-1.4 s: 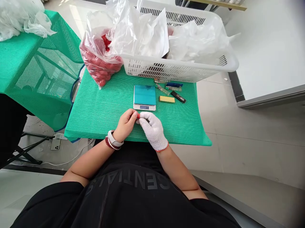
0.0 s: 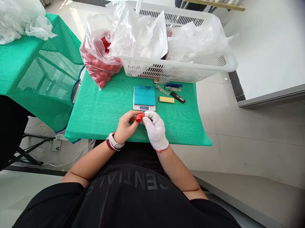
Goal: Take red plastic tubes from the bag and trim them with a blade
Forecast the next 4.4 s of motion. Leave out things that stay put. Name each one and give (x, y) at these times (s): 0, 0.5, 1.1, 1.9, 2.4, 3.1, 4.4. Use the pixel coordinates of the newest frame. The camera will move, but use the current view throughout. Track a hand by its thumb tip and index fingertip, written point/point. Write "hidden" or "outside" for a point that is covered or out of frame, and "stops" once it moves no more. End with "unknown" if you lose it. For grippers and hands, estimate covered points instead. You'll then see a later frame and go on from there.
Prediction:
red plastic elbow tube: (140, 117) (138, 115) (136, 114) stops
left hand: (141, 118)/(144, 114) (141, 116)/(142, 119) (140, 115)/(140, 119) stops

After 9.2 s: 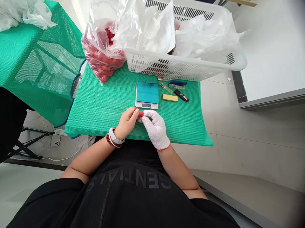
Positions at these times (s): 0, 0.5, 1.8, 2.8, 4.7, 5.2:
red plastic elbow tube: (141, 114) (141, 114) (144, 118) (144, 118) (129, 93) (130, 93)
left hand: (140, 108)/(140, 118) (141, 109)/(139, 118) (142, 112)/(143, 123) (143, 114)/(140, 124) (131, 87)/(129, 98) (130, 87)/(128, 97)
right hand: (143, 117)/(141, 115) (143, 117)/(141, 115) (150, 120)/(148, 114) (144, 122)/(140, 121) outside unknown

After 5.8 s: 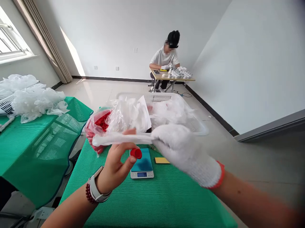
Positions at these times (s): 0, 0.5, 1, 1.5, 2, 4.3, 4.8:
red plastic elbow tube: (136, 154) (134, 167) (123, 160) (133, 163) (123, 154) hidden hidden
small translucent plastic bag: (123, 138) (143, 165) (137, 159) (141, 155) (139, 152) (163, 111) (160, 112)
left hand: (134, 154)/(136, 149) (134, 162)/(134, 170) (121, 152)/(123, 164) (132, 157)/(133, 165) (118, 150)/(125, 154) (128, 152)/(128, 157) (128, 153)/(129, 158)
right hand: (155, 136)/(155, 140) (155, 152)/(150, 146) (154, 146)/(149, 144) (145, 152)/(139, 153) (159, 152)/(155, 153) (155, 118)/(153, 118) unknown

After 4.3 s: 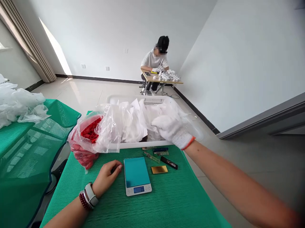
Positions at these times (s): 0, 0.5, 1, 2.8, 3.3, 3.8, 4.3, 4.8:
small translucent plastic bag: (160, 118) (155, 117) (152, 117) hidden hidden hidden hidden hidden
left hand: (122, 165)/(122, 170) (123, 166)/(124, 171) (123, 167)/(124, 170) (121, 169)/(120, 175) (122, 167)/(121, 172) (120, 163)/(120, 168) (123, 157)/(121, 163) (124, 150)/(123, 153)

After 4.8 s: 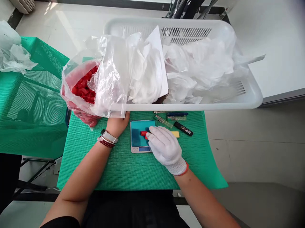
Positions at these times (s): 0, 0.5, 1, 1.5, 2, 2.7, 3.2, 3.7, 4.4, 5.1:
red plastic elbow tube: (144, 134) (145, 134) (145, 134) (145, 134) (145, 134) (148, 132) (139, 128) (139, 142) (145, 146) (152, 159)
black blade holder: (183, 129) (177, 125) (176, 125) (176, 125) (177, 125) (177, 126) (179, 125) (195, 136) (165, 155) (159, 151)
left hand: (129, 112)/(128, 115) (130, 113)/(129, 117) (131, 113)/(129, 117) (130, 112)/(129, 116) (130, 114)/(131, 110) (151, 133)/(152, 130) (142, 132)/(138, 126) (142, 147)/(137, 139) (147, 152)/(143, 144) (152, 164)/(152, 158)
right hand: (151, 139)/(147, 135) (186, 127)/(183, 120) (180, 126)/(177, 119) (181, 127)/(178, 120) (180, 115)/(178, 120) (183, 120)/(184, 120) (184, 131)/(184, 127) (193, 140)/(189, 131) (175, 160)/(159, 154) (168, 152)/(156, 145)

